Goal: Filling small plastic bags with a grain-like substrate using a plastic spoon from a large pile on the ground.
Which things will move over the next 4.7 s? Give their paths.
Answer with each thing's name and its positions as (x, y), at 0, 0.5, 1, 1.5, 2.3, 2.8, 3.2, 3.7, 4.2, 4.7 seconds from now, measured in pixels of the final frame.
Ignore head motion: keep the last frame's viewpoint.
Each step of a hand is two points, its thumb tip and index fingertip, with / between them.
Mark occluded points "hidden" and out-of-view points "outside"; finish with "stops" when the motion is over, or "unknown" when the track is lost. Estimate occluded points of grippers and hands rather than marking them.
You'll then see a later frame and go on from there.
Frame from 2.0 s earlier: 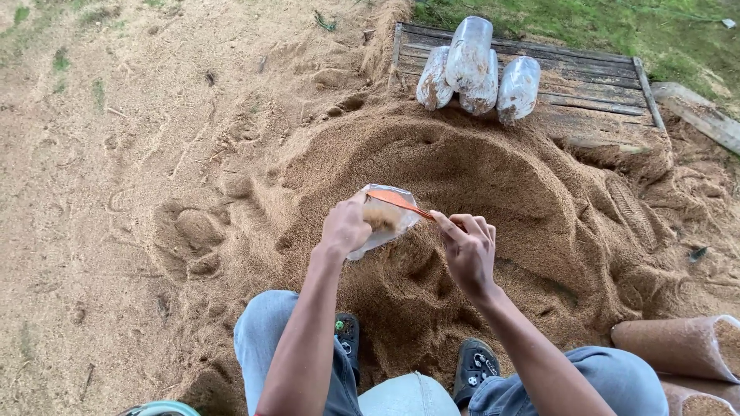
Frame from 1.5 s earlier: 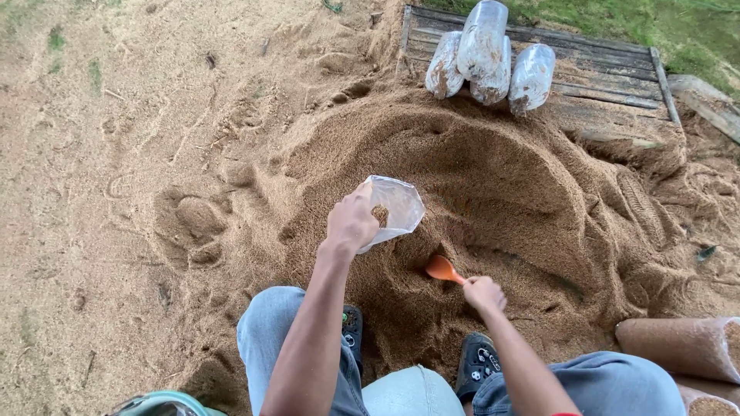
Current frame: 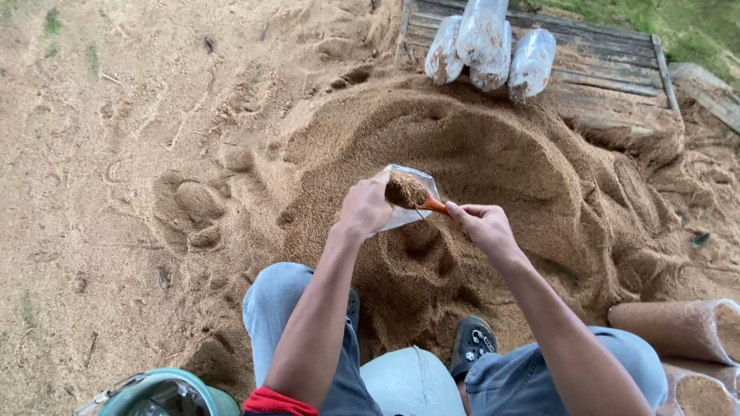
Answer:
orange plastic spoon: (423, 200) (417, 183) (463, 220) (426, 244) (437, 187) (418, 182) (454, 178) (432, 255) (447, 209) (441, 182)
clear plastic bag of substrate: (402, 206) (397, 197) (392, 190) (391, 191) (393, 200) (392, 199) (394, 188) (395, 191) (395, 190) (393, 197)
left hand: (385, 208)/(397, 179) (374, 202)/(383, 170) (367, 199)/(372, 174) (362, 202)/(368, 171) (380, 205)/(387, 180) (372, 202)/(378, 181) (374, 202)/(377, 175) stops
right hand: (447, 206)/(445, 217) (453, 202)/(449, 196) (475, 236)/(476, 237) (433, 256)/(436, 258) (460, 198)/(462, 208) (445, 201)/(441, 192) (468, 207)/(465, 197) (439, 268)/(438, 266) (458, 221)/(458, 230) (464, 196)/(466, 204)

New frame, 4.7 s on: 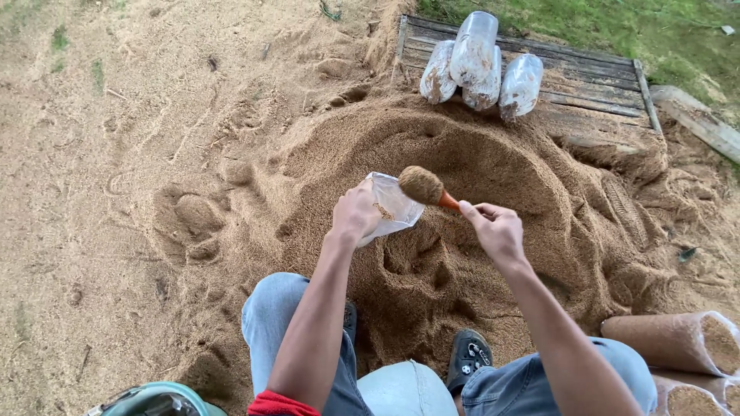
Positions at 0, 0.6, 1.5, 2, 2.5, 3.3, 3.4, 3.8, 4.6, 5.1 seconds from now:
orange plastic spoon: (437, 194) (416, 202) (445, 263) (424, 256) (443, 197) (415, 197) (411, 195) (452, 223) (435, 237) (442, 191)
right hand: (459, 207)/(461, 215) (435, 211)/(439, 217) (456, 281)/(457, 280) (431, 267)/(436, 274) (458, 209)/(464, 219) (438, 218)/(439, 212) (441, 217)/(438, 208) (462, 242)/(464, 242) (444, 246)/(442, 256) (464, 203)/(463, 215)

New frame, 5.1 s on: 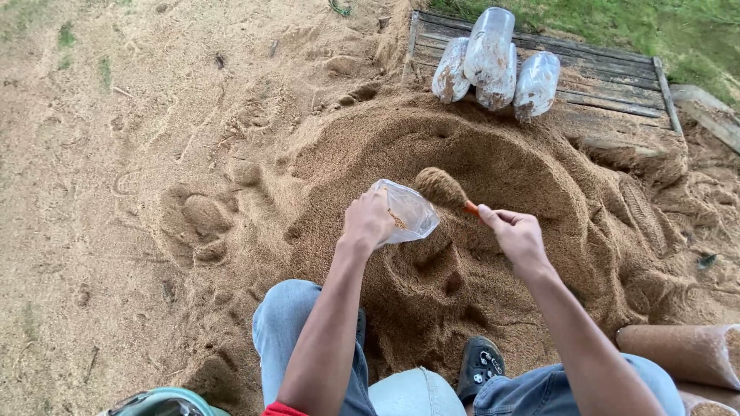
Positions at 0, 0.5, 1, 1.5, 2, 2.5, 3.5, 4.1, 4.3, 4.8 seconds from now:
orange plastic spoon: (457, 198) (430, 210) (469, 195) (427, 282) (451, 241) (449, 203) (422, 199) (450, 267) (420, 288) (452, 235)
left hand: (383, 218)/(386, 204) (382, 219)/(391, 199) (381, 216)/(388, 195) stops
right hand: (480, 211)/(479, 222) (449, 220)/(450, 224) (485, 222)/(483, 215) (432, 295)/(431, 296) (461, 251)/(462, 266) (468, 210)/(471, 229) (457, 219)/(453, 209) (456, 288)/(458, 287) (425, 300)/(424, 300) (459, 252)/(459, 261)

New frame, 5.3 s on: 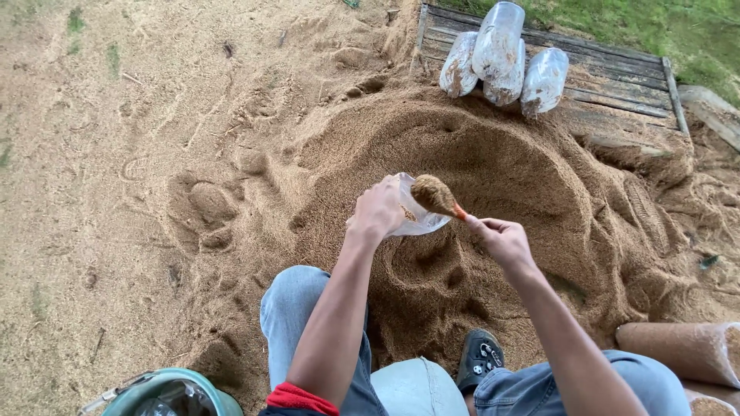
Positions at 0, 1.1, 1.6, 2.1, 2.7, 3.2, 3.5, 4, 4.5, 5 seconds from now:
orange plastic spoon: (446, 203) (466, 188) (426, 281) (455, 227) (438, 206) (431, 204) (427, 190) (461, 265) (426, 293) (458, 217)
left hand: (391, 209)/(397, 187) (387, 205)/(391, 185) (384, 204)/(388, 182) (385, 206)/(387, 183) (389, 207)/(393, 188) (386, 207)/(392, 185) (383, 210)/(389, 184) (377, 210)/(380, 183) stops
right hand: (465, 220)/(467, 232) (480, 220)/(478, 211) (430, 294)/(428, 291) (463, 238)/(463, 252) (455, 216)/(460, 232) (447, 215)/(449, 220) (461, 214)/(460, 205) (474, 281)/(474, 282) (432, 297)/(428, 308) (473, 230)/(468, 245)

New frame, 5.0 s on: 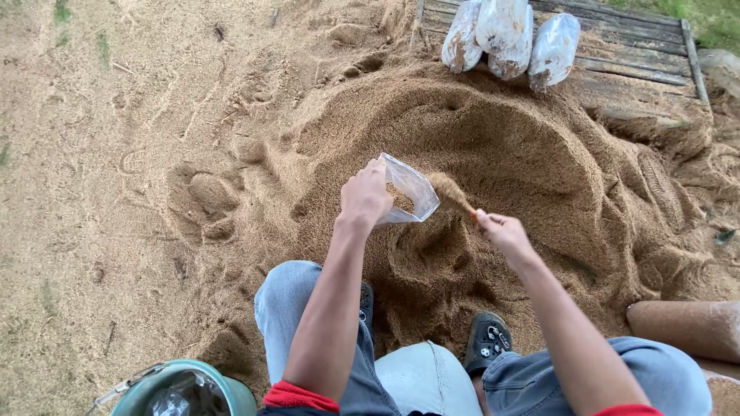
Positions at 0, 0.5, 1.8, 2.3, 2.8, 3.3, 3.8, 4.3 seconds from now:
orange plastic spoon: (461, 202) (436, 191) (447, 257) (429, 248) (456, 174) (425, 191) (430, 181) (452, 253)
right hand: (477, 215)/(473, 230) (451, 200)/(450, 218) (454, 276)/(453, 277) (445, 256)/(443, 268) (476, 186)/(478, 207) (444, 201)/(446, 215) (461, 203)/(459, 196) (461, 275)/(459, 276)

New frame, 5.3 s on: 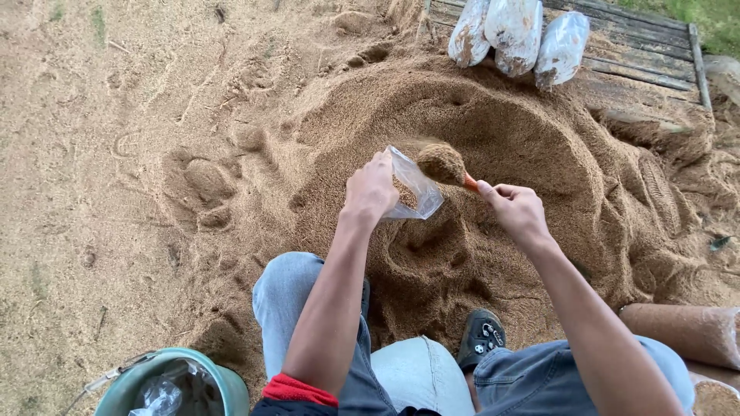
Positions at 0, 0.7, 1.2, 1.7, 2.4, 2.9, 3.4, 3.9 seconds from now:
orange plastic spoon: (457, 173) (427, 177) (467, 177) (412, 261) (459, 187) (425, 186) (425, 172) (483, 221)
clear plastic bag of substrate: (410, 187) (409, 189) (409, 184) (406, 185) (408, 183) (410, 190) (404, 188) (455, 249)
left hand: (381, 191)/(387, 160) (379, 190)/(386, 157) (379, 191)/(384, 157) (377, 189)/(382, 155) (379, 190)/(385, 155) (382, 190)/(386, 158) (377, 190)/(383, 157) (434, 247)/(450, 215)
right hand: (475, 187)/(482, 210) (456, 200)/(449, 192) (476, 209)/(472, 207) (423, 284)/(420, 280) (474, 204)/(471, 218) (442, 201)/(444, 209) (455, 204)/(454, 189) (485, 257)/(498, 249)

